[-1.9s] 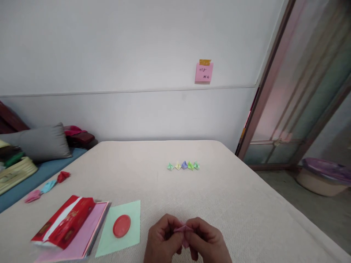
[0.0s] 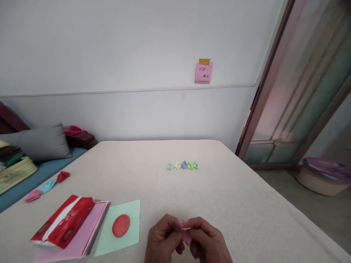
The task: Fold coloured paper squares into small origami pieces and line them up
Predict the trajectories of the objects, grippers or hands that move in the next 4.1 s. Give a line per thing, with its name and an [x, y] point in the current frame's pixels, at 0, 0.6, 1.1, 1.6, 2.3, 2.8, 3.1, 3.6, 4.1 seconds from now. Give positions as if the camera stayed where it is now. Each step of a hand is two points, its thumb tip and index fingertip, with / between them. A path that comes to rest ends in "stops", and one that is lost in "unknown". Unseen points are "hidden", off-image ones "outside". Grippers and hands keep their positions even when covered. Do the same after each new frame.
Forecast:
pink origami piece: [186, 232] [183, 227] [182, 225] [182, 229] [176, 221] [181, 233] [181, 230] [180, 227] [180, 231]
left hand: [184, 229]/[183, 234] [183, 235]/[178, 235] [184, 230]/[178, 229] [182, 223]/[180, 236] [176, 216]/[177, 224] [182, 224]/[181, 231] [181, 223]/[181, 232] [182, 222]/[177, 231] [181, 226]/[178, 231]
right hand: [187, 230]/[184, 229] [190, 237]/[185, 243] [184, 225]/[188, 241] [181, 227]/[185, 242] [183, 223]/[184, 244] [183, 227]/[185, 233] [184, 227]/[187, 236] [180, 226]/[181, 231] [180, 227]/[179, 231]

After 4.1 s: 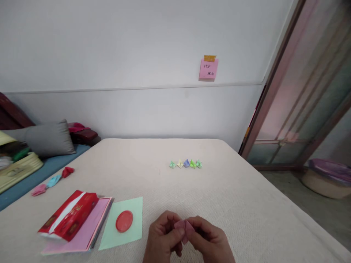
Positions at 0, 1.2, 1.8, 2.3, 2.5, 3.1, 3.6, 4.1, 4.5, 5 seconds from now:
pink origami piece: [184, 229] [186, 229] [188, 228] [185, 229] [183, 234] [185, 237] [182, 228] [185, 228] [187, 223] [183, 221]
left hand: [185, 224]/[181, 229] [182, 225]/[180, 215] [183, 226]/[179, 214] [191, 233]/[187, 231] [189, 234]/[185, 244] [184, 223]/[184, 242] [181, 217]/[178, 232] [180, 212]/[186, 231] [186, 222]/[188, 218] [183, 222]/[181, 216]
right hand: [184, 225]/[183, 229] [191, 240]/[186, 243] [196, 233]/[193, 231] [189, 228]/[192, 240] [188, 231]/[191, 244] [188, 228]/[191, 245] [187, 223]/[188, 231] [187, 225]/[186, 227] [190, 219]/[188, 222] [190, 217]/[189, 219]

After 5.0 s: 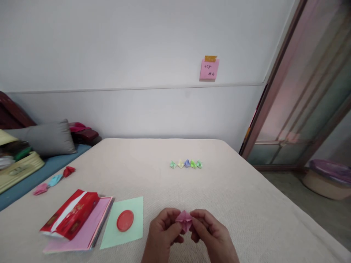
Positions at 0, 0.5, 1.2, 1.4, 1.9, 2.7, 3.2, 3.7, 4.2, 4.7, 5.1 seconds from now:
left hand: [184, 221]/[182, 216] [183, 219]/[179, 218] [186, 222]/[185, 226] [186, 225]/[188, 228] [188, 224]/[189, 230] [185, 226]/[183, 228] [182, 224]/[186, 228] [176, 223]/[176, 224] [171, 214]/[169, 214] [179, 214]/[176, 207] [179, 219]/[180, 214]
right hand: [191, 216]/[189, 218] [189, 218]/[189, 224] [192, 224]/[188, 219] [191, 228]/[191, 216] [192, 228]/[190, 222] [198, 222]/[198, 229] [197, 220]/[196, 230] [193, 222]/[195, 227] [193, 221]/[195, 225] [195, 223]/[192, 225] [192, 220]/[191, 224]

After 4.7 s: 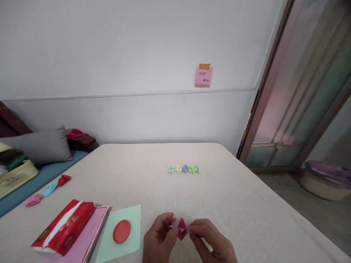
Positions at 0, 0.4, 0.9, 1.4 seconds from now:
left hand: [176, 224]/[174, 215] [176, 228]/[178, 223] [174, 225]/[178, 225] [174, 224]/[176, 222]

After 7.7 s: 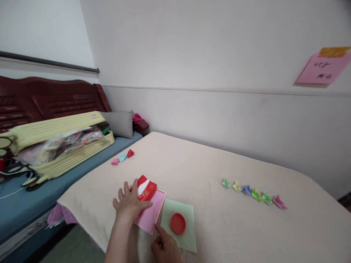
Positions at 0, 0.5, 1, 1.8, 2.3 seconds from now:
left hand: [149, 201]/[135, 180] [145, 201]/[137, 182] [145, 203]/[139, 182] [147, 204]/[142, 182] [174, 232]/[180, 206]

